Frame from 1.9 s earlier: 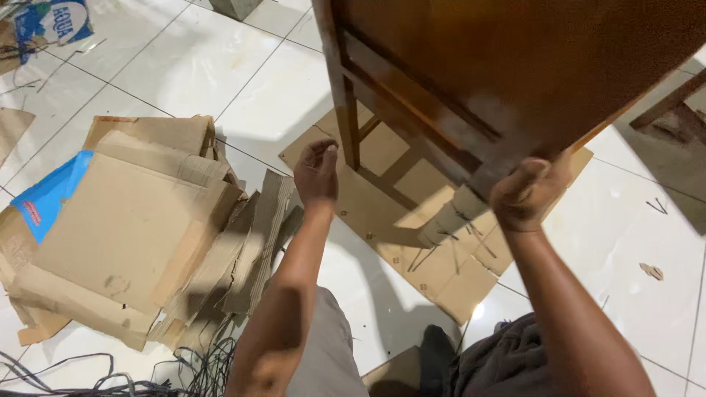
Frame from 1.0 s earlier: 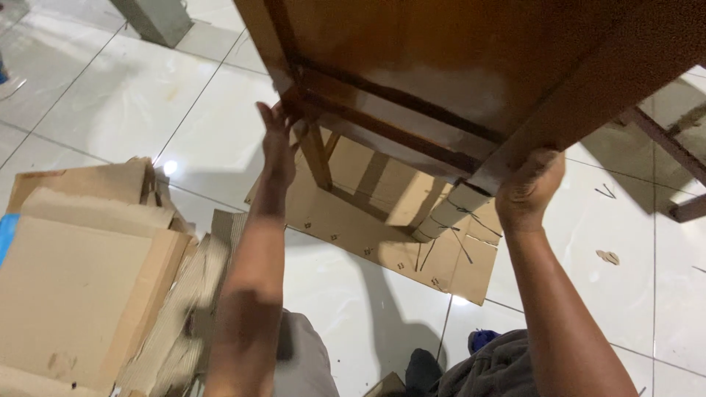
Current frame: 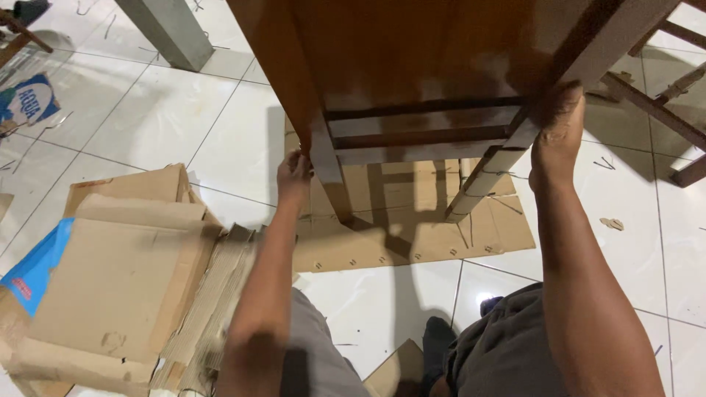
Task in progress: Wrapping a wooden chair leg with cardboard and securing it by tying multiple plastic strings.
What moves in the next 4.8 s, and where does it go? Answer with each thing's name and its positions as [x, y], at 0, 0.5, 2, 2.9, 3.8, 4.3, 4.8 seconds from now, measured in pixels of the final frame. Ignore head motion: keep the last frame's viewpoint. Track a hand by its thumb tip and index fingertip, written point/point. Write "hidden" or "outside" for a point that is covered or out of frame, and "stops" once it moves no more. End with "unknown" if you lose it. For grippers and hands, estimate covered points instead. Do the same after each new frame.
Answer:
wooden chair: [419, 94] [425, 102] [449, 114] [419, 103] stops
large flat cardboard sheet with printed symbols: [403, 198] [385, 207] [384, 222] [384, 203] stops
corrugated cardboard strip: hidden hidden hidden hidden [221, 294] [240, 286] [223, 276]
left hand: [306, 154]/[313, 154] [312, 196]/[318, 215] [401, 229]/[406, 230] [381, 254]/[373, 236] [221, 358]/[220, 350] [249, 344]/[243, 336] [226, 342]/[225, 329]
right hand: [574, 95]/[547, 75] [489, 140]/[534, 132] [535, 132]/[544, 114] [387, 292]/[389, 298] [303, 347]/[305, 341] [306, 348]/[302, 343] [301, 333]/[299, 331]

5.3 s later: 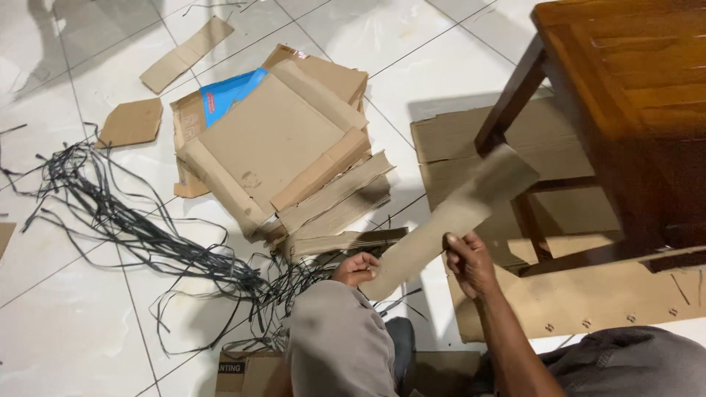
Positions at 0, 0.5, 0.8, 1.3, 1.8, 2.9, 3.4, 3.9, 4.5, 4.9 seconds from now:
corrugated cardboard strip: [450, 224] [524, 243] [548, 268] [597, 267] [622, 262] [616, 262] [609, 260] [580, 240] stops
left hand: [373, 275]/[375, 264] [429, 223]/[433, 211] [541, 272]/[517, 239] [600, 270]/[550, 273] [618, 278]/[593, 250] [600, 282]/[575, 244] [574, 277]/[559, 234] [504, 269]/[485, 254] [412, 250]/[406, 239] [377, 246]/[372, 242]
right hand: [451, 239]/[453, 227] [509, 269]/[515, 261] [557, 291]/[555, 283] [581, 286]/[591, 276] [584, 280]/[635, 273] [575, 282]/[616, 273] [565, 276]/[616, 278] [486, 287]/[502, 287] [424, 278]/[432, 276] [396, 274]/[398, 280]

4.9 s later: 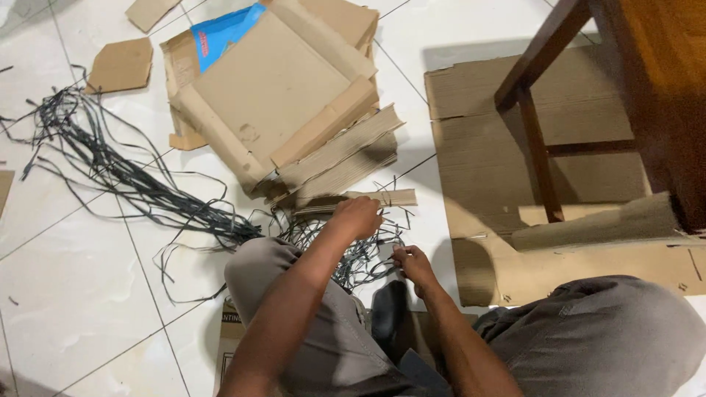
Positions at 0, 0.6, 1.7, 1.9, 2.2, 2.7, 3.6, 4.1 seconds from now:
black plastic string: hidden hidden hidden hidden hidden hidden [432, 234] [488, 223]
black plastic string: [386, 254] [412, 235] [427, 240] [421, 233] stops
left hand: [377, 219]/[372, 214] [395, 214]/[401, 200] [375, 211]/[377, 211] [361, 215]/[360, 217] [356, 236]/[353, 237] [357, 215]/[354, 226] [431, 219]/[438, 217] [474, 213]/[481, 207]
right hand: [395, 248]/[397, 253] [421, 219]/[415, 222] [453, 227]/[458, 232] [420, 268]/[422, 265] [417, 276]/[421, 275] [421, 269]/[423, 267] [468, 215]/[465, 200] [504, 231]/[502, 235]

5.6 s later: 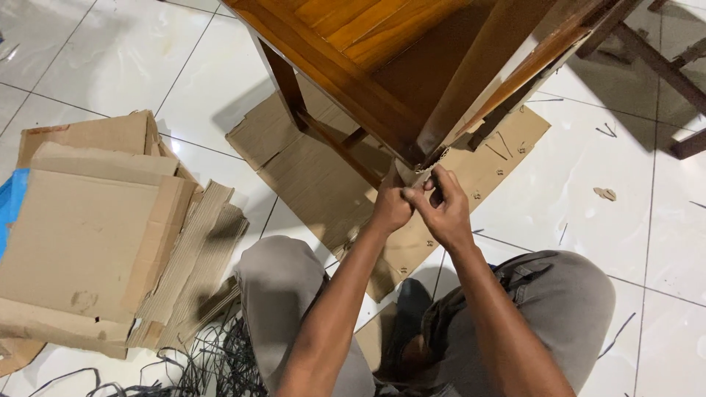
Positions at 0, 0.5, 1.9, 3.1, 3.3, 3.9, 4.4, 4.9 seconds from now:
black plastic string: [410, 187] [403, 189] [408, 194] [403, 197] [402, 194] [406, 199] [408, 204] [406, 204]
left hand: [426, 186]/[421, 173] [400, 195]/[397, 152] [393, 191]/[394, 194] [401, 209]/[405, 208] [397, 213]/[400, 207] [400, 214]/[401, 203] [407, 213]/[406, 209] [407, 212]/[406, 208]
right hand: [407, 191]/[423, 176] [407, 185]/[430, 188] [416, 192]/[433, 173] [408, 203]/[408, 195] [405, 199]/[406, 199] [408, 206]/[411, 209] [410, 221]/[412, 224] [409, 223]/[415, 211]

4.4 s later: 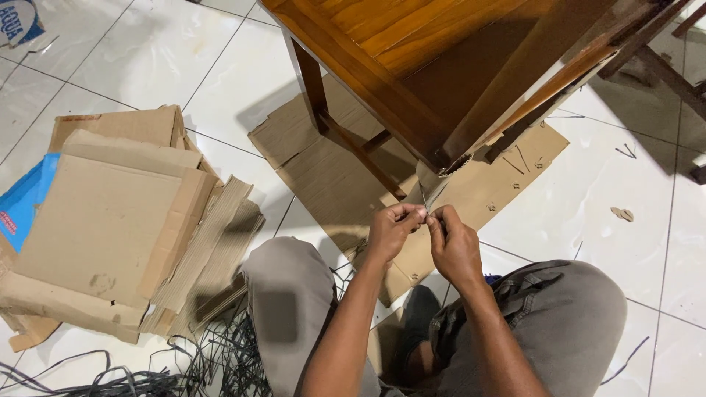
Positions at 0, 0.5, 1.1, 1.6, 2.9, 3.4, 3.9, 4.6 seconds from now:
black plastic string: [427, 205] [426, 205] [425, 206] [423, 205] [424, 205] [424, 203] [430, 188] [433, 188]
left hand: [425, 214]/[425, 210] [426, 212]/[424, 209] [419, 218]/[421, 213] [421, 209]/[417, 209] [422, 215]/[422, 207] [405, 207]/[410, 204] [398, 200]/[399, 195] [410, 199]/[416, 211]
right hand: [429, 221]/[431, 224] [428, 223]/[434, 212] [430, 216]/[427, 208] [428, 212]/[425, 210] [429, 212]/[427, 219] [435, 210]/[439, 207] [451, 195]/[448, 192] [448, 191]/[449, 196]

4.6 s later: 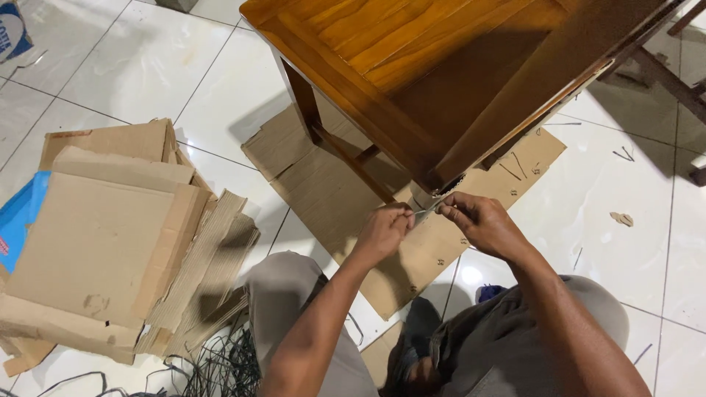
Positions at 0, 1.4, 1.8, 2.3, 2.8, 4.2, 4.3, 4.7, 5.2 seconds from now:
left hand: [403, 221]/[409, 233] [404, 226]/[409, 234] [408, 221]/[408, 219] [410, 218]/[410, 228] [431, 232]/[431, 229] [422, 233]/[425, 231] [425, 231]/[428, 232] [422, 235]/[427, 229] [411, 233]/[418, 227]
right hand: [442, 214]/[443, 219] [446, 223]/[434, 215] [445, 222]/[438, 217] [448, 227]/[449, 229] [431, 232]/[428, 238] [431, 220]/[435, 219] [425, 221]/[431, 218] [431, 219]/[434, 221] [433, 224]/[429, 219]

